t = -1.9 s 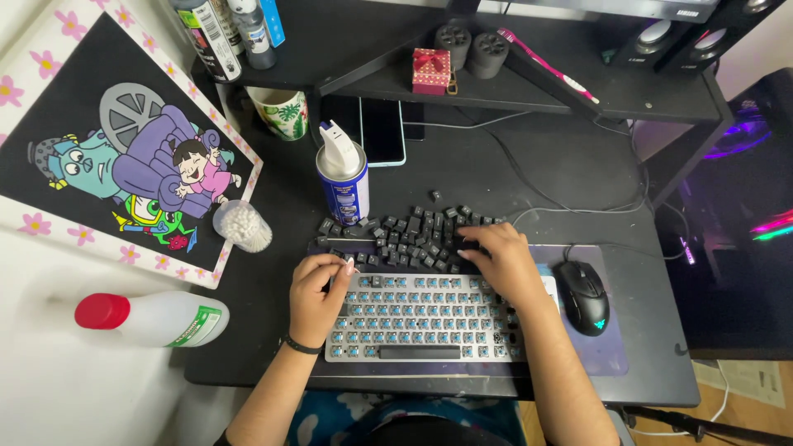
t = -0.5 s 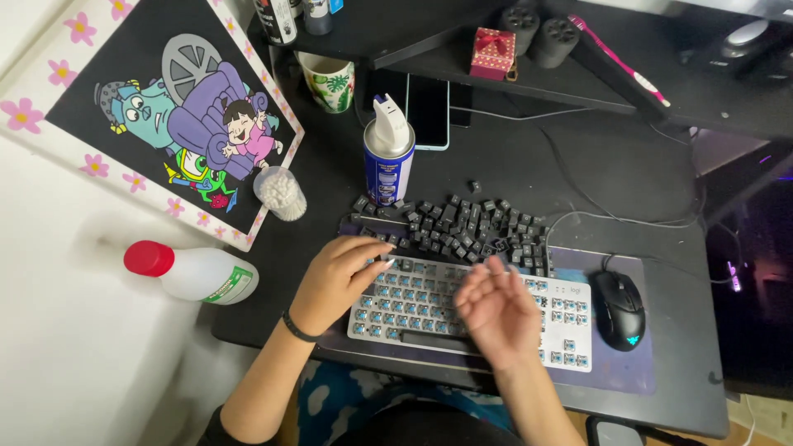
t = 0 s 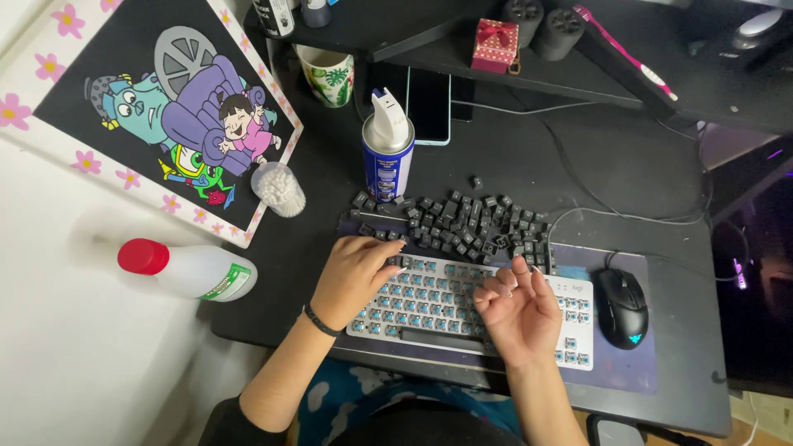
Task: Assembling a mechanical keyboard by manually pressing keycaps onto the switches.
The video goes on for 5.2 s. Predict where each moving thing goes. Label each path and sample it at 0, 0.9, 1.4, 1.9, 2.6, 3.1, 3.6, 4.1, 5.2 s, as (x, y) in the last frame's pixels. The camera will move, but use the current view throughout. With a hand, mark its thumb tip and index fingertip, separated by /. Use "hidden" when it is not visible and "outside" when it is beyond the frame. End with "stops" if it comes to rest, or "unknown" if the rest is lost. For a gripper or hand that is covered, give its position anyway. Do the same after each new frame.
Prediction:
left hand: (398, 266)/(403, 242) (399, 266)/(397, 257) (401, 268)/(397, 259) (397, 265)/(396, 248) (402, 267)/(398, 258) (401, 266)/(394, 259) (401, 266)/(396, 255) (403, 257)/(401, 243) (408, 263)/(410, 249)
right hand: (540, 277)/(520, 258) (537, 278)/(520, 261) (541, 279)/(524, 263) (542, 281)/(525, 265) (541, 281)/(523, 265) (538, 282)/(520, 267) (576, 292)/(562, 276) (551, 276)/(552, 268) (515, 252)/(529, 239)

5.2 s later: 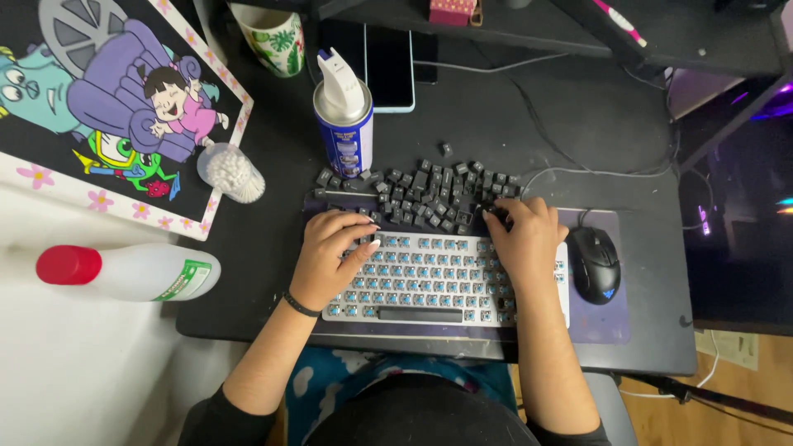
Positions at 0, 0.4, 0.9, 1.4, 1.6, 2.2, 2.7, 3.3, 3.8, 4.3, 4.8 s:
black keycap: (498, 212) (497, 215) (505, 204) (567, 221) (538, 236) (527, 242) (527, 250) (523, 253) stops
right hand: (487, 221)/(500, 207) (489, 224)/(498, 209) (502, 214)/(511, 199) (571, 227)/(575, 210) (539, 242)/(543, 226) (524, 246)/(527, 232) (522, 255)/(524, 240) (522, 260)/(523, 247) stops

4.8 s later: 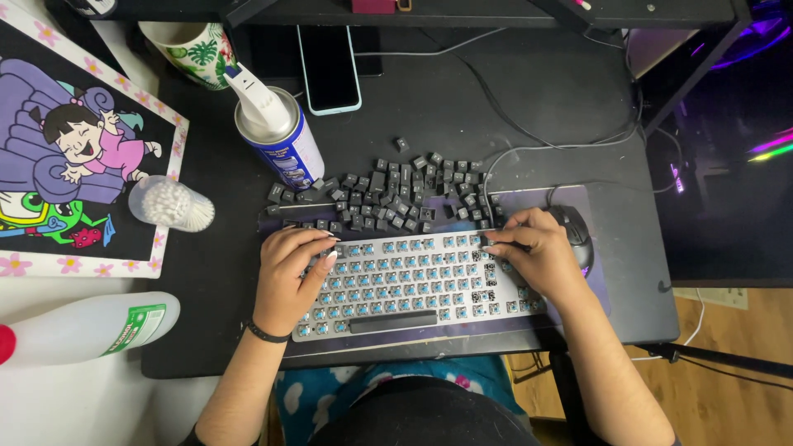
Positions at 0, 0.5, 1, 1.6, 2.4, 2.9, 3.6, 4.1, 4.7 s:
black keycap: hidden hidden hidden hidden (464, 194) (446, 191) (408, 219) (404, 223) (389, 242)
left hand: (332, 255)/(334, 242) (331, 255)/(333, 243) (332, 254)/(333, 243) (331, 256)/(333, 244) (300, 244)/(322, 235) (305, 242)/(314, 227) (286, 235)/(285, 218) stops
right hand: (489, 248)/(489, 234) (490, 245)/(489, 230) (489, 243)/(489, 229) (487, 247)/(486, 233) (462, 203)/(474, 194) (441, 193)/(447, 191) (418, 211)/(405, 208) (401, 238)/(406, 216) (387, 252)/(388, 231)

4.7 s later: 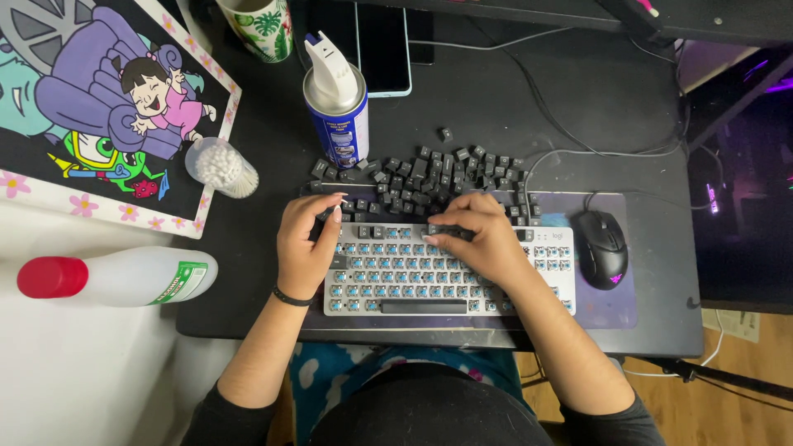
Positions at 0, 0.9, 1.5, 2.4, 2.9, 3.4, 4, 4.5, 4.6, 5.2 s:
black keycap: (445, 134) (445, 134) (445, 134) (445, 134) (445, 134) (444, 135) (418, 181) (404, 233) stops
right hand: (428, 239)/(431, 219) (425, 241)/(428, 225) (425, 243)/(429, 228) (496, 182)/(496, 165) (479, 157)/(479, 141) (447, 142)/(442, 128) (418, 188)/(423, 174) (403, 241)/(407, 227) stops

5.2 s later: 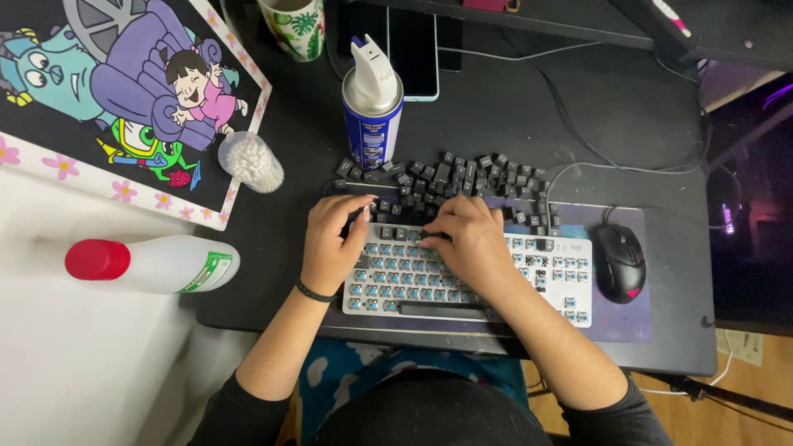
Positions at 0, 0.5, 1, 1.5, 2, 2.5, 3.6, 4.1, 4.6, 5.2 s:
black keycap: hidden hidden hidden hidden hidden (465, 182) (489, 181) (522, 235) (515, 244) (516, 244)
right hand: (426, 242)/(431, 231) (426, 244)/(432, 229) (527, 201)/(528, 182) (569, 189)/(568, 176) (484, 201)/(481, 189) (472, 186)/(471, 181) (497, 195)/(499, 180) (523, 243)/(528, 229) (522, 253)/(524, 240) (524, 251)/(529, 241)

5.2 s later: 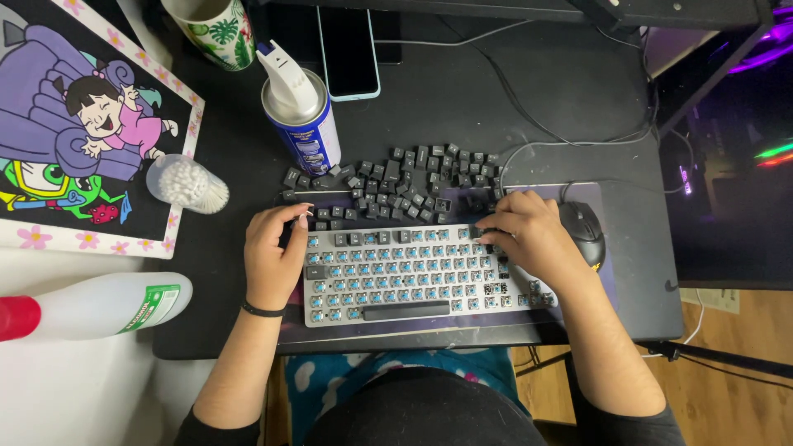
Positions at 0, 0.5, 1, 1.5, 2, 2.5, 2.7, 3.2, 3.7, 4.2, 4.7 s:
black keycap: hidden hidden hidden hidden hidden (475, 177) (475, 173) (476, 180) (429, 226) (416, 235) (416, 236)
right hand: (480, 240)/(485, 229) (479, 240)/(482, 229) (480, 241)/(483, 224) (510, 208)/(508, 201) (509, 196)/(509, 183) (478, 186)/(489, 181) (475, 182)/(487, 180) (477, 187)/(485, 177) (429, 228)/(431, 216) (420, 243)/(421, 229) (418, 243)/(422, 232)

